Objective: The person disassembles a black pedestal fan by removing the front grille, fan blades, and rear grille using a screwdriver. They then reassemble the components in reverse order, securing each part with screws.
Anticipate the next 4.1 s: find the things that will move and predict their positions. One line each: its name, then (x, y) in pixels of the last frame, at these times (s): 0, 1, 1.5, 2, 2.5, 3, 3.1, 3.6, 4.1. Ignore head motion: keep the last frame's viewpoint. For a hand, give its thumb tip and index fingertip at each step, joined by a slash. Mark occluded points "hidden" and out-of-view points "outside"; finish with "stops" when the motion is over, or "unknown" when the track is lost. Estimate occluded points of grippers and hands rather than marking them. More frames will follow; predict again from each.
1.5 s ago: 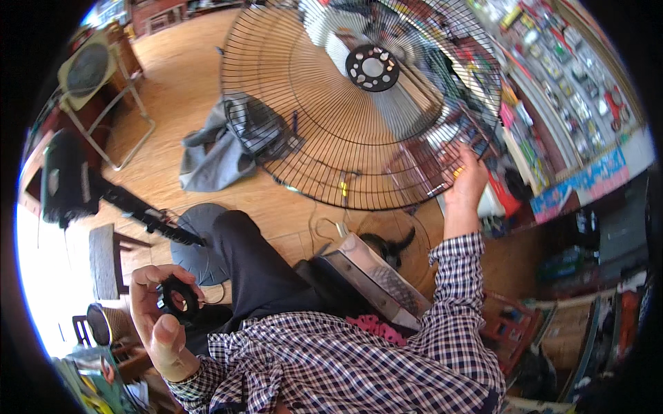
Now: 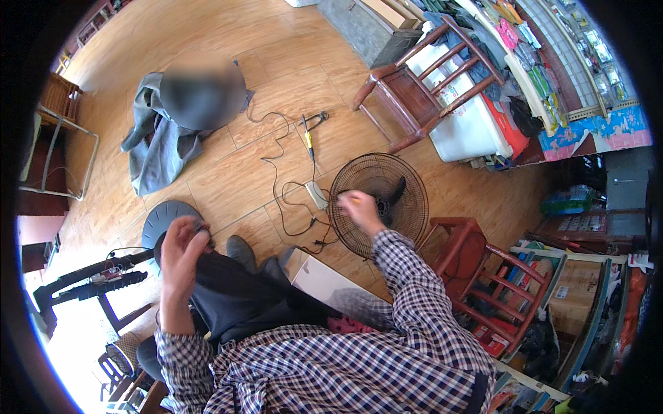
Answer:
small yellow-handled screwdriver: (355, 200) (303, 167) (264, 145) (82, 274) (104, 286) hidden hidden hidden (171, 209)
left hand: (203, 232)/(199, 218) (197, 214)/(199, 213) (146, 272)/(149, 269) (94, 316)/(97, 310) (149, 285)/(157, 274) (241, 271)/(243, 270) (243, 276)/(245, 275) (225, 300)/(228, 303) (231, 308)/(232, 306)
right hand: (343, 200)/(342, 201) (324, 169)/(328, 172) (234, 122)/(234, 121) (61, 260)/(70, 266) (82, 272)/(99, 282) (173, 205)/(181, 215) (175, 203)/(183, 213) (163, 177)/(167, 191) (167, 183)/(167, 200)

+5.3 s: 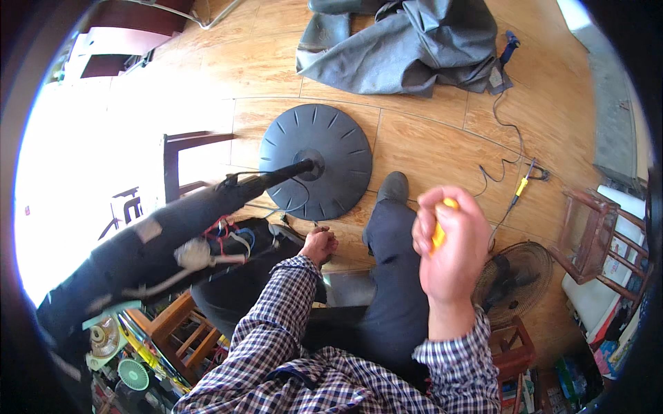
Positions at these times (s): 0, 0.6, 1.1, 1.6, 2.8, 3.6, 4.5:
small yellow-handled screwdriver: (440, 232) (362, 223) (343, 224) (323, 229) (325, 256) (307, 265) (264, 244)
left hand: (331, 229)/(329, 228) (336, 239)/(336, 231) (294, 236)/(302, 233) (301, 233)/(316, 223) (304, 240)/(331, 234) (276, 247)/(299, 238) (252, 239)/(264, 237)
right hand: (441, 201)/(420, 204) (367, 200)/(356, 197) (357, 217)/(349, 208) (332, 223)/(328, 216) (322, 235)/(321, 259) (300, 233)/(296, 250) (263, 256)/(270, 244)

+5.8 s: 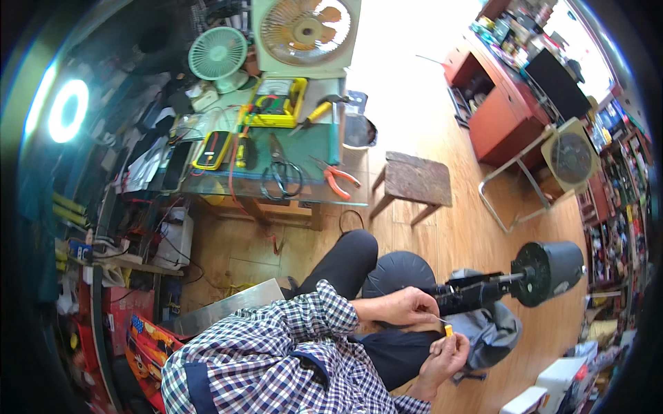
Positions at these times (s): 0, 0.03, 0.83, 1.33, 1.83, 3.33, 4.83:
small yellow-handled screwdriver: (448, 329) (447, 333) (445, 338) (431, 328) (432, 329) (599, 249) (595, 257)
left hand: (436, 319)/(437, 318) (435, 324)/(437, 322) (420, 323)/(427, 321) (424, 321)/(428, 318) (429, 321)/(429, 321) (431, 252)/(431, 253) (474, 228)/(473, 230)
right hand: (452, 336)/(450, 334) (454, 339)/(454, 338) (457, 340)/(455, 340) (444, 332)/(437, 329) (445, 335)/(434, 329) (593, 249)/(597, 252) (585, 251)/(591, 258)

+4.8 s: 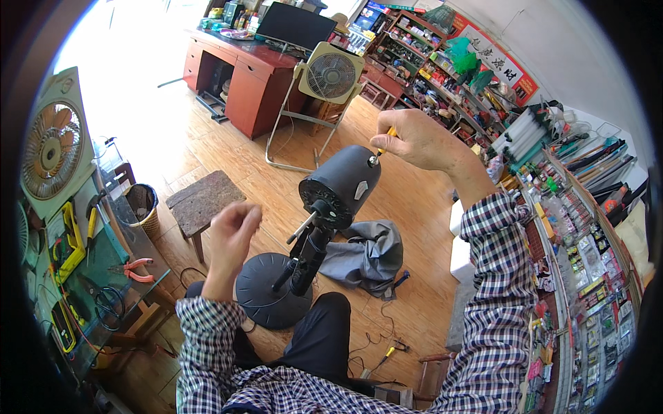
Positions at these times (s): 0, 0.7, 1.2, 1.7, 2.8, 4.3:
small yellow-handled screwdriver: (388, 137) (393, 136) (398, 135) (400, 140) (403, 148) (410, 155)
black pedestal fan motor head: (340, 184) (342, 187) (345, 189) (345, 191) (348, 194) (355, 199)
left hand: (258, 211)/(260, 213) (378, 172)/(376, 165) (380, 176)/(382, 169) (383, 179)/(386, 172) (385, 186)/(388, 177) (394, 193)/(397, 185)
right hand: (371, 142)/(386, 141) (379, 145)/(391, 142) (384, 146)/(393, 142) (390, 156)/(394, 152) (397, 167)/(396, 162) (404, 174)/(407, 167)

